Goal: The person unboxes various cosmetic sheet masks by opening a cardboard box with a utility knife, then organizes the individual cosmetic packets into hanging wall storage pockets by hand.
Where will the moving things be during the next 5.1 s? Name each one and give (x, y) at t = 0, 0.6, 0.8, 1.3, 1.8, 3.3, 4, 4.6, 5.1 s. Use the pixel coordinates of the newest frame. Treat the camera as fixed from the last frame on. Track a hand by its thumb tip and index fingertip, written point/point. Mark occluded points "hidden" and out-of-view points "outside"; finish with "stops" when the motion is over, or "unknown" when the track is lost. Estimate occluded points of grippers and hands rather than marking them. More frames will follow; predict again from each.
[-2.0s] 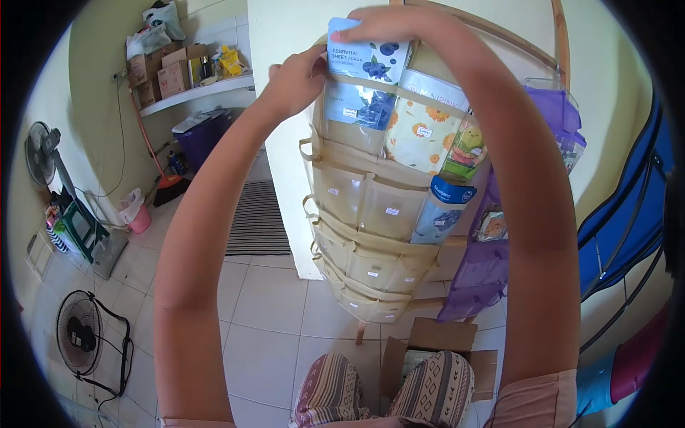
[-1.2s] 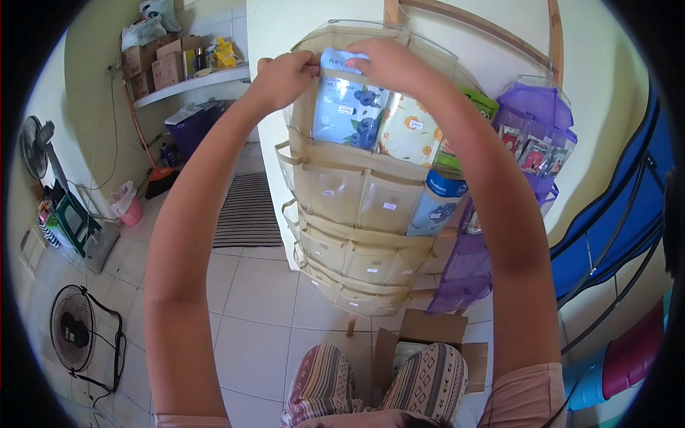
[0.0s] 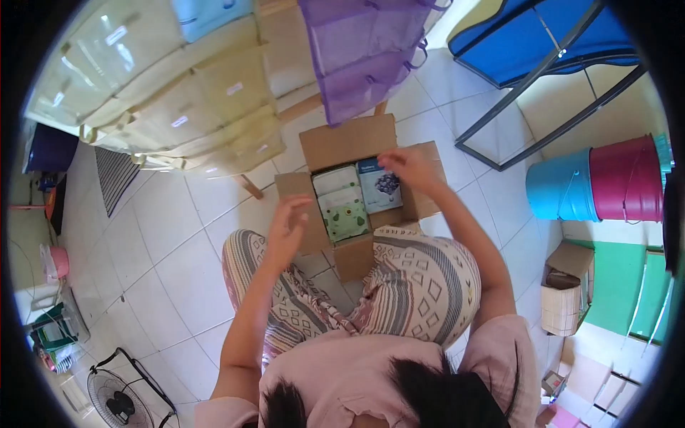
blueberry mask packet with dark blue top: (380, 184) (383, 195) (385, 201) (388, 215) outside hidden hidden outside outside
left hand: (304, 217)/(306, 200) (345, 219)/(345, 193) (342, 220)/(345, 195) (339, 215)/(344, 194) (169, 82)/(173, 38) outside unknown
right hand: (385, 160)/(382, 159) (383, 196)/(380, 173) (388, 195)/(386, 182) (401, 212)/(396, 206) outside unknown

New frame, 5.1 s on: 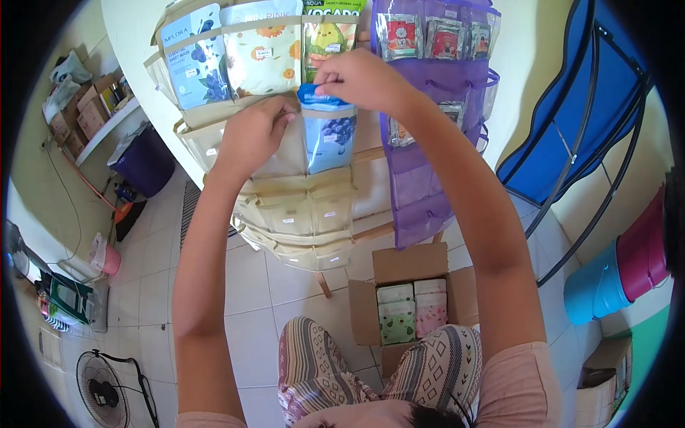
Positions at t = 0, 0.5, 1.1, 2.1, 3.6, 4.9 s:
blueberry mask packet with dark blue top: (327, 126) (328, 137) (340, 136) stops
pink peach sheet mask packet: (431, 307) (431, 307) (431, 307) (428, 314) (435, 312) (284, 57)
left hand: (291, 117)/(287, 110) (286, 118)/(283, 109) (258, 133)/(253, 123) (386, 316)/(395, 303) (391, 326)/(392, 300) (230, 119)/(229, 109)
right hand: (320, 92)/(319, 84) (320, 106)/(330, 100) (455, 219)/(453, 223) (428, 315)/(425, 285) (444, 306)/(440, 296) (299, 36)/(292, 4)

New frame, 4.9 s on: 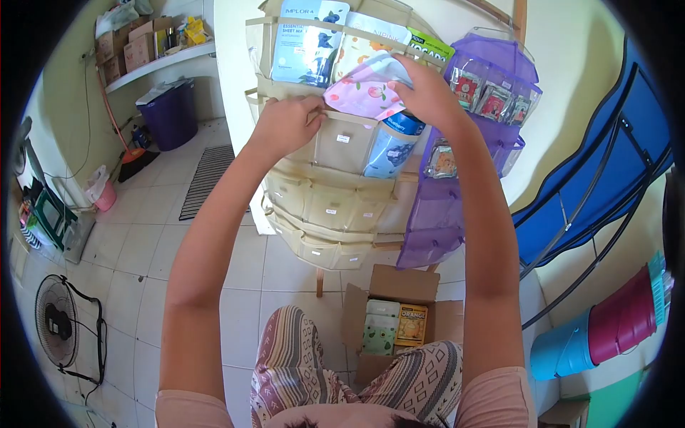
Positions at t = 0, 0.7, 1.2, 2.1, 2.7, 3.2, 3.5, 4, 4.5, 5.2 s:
pink peach sheet mask packet: (367, 90) (360, 87) (367, 86) (361, 109) (351, 146) (358, 142) stops
mint green avocado sheet mask packet: (380, 327) (380, 327) (380, 327) (380, 327) (380, 327) (379, 325) (378, 329) (376, 336) (380, 148) (304, 75)
left hand: (317, 119)/(317, 111) (307, 115)/(313, 101) (322, 106)/(321, 98) (322, 111)/(324, 104) (304, 127)/(312, 106) (286, 124)/(286, 103) (286, 125)/(284, 102) (284, 123)/(285, 104) (265, 114)/(266, 103) (248, 120)/(256, 98)
right hand: (390, 84)/(391, 58) (377, 75)/(367, 46) (381, 77)/(371, 46) (358, 81)/(352, 66) (377, 181)/(370, 167) (384, 329)/(387, 304) (382, 332)/(384, 308) (386, 337)/(382, 328) (403, 157)/(407, 139) (317, 73)/(315, 36)

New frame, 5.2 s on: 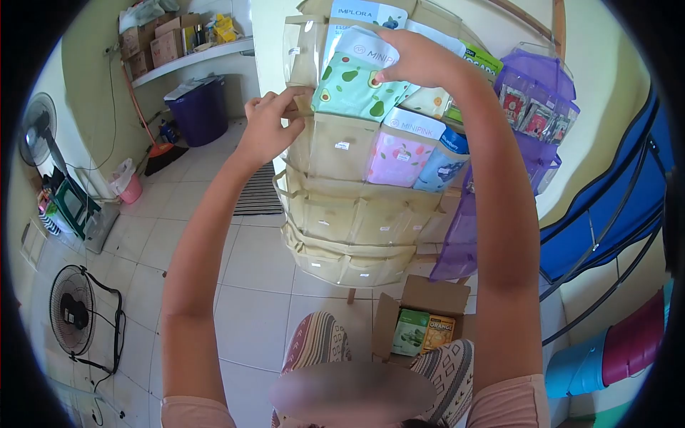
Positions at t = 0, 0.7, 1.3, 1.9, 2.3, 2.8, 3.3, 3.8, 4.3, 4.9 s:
mint green avocado sheet mask packet: (362, 79) (362, 81) (374, 83) (363, 93) (349, 113) (347, 142) (344, 148) stops
left hand: (297, 124)/(307, 99) (311, 105)/(310, 100) (326, 114)/(319, 113) (330, 123)/(328, 118) (314, 109)/(313, 98) (320, 111)/(321, 98) (314, 123)/(306, 102) (389, 333)/(401, 324) (389, 342)/(397, 336) (392, 341)/(400, 337)
right hand: (377, 78)/(373, 38) (353, 67)/(364, 36) (350, 67)/(347, 37) (346, 85)/(329, 54) (355, 73)/(343, 61) (359, 94)/(347, 92) (434, 154)/(436, 152) (417, 333)/(421, 313) (414, 354)/(417, 341) (413, 351)/(415, 341)

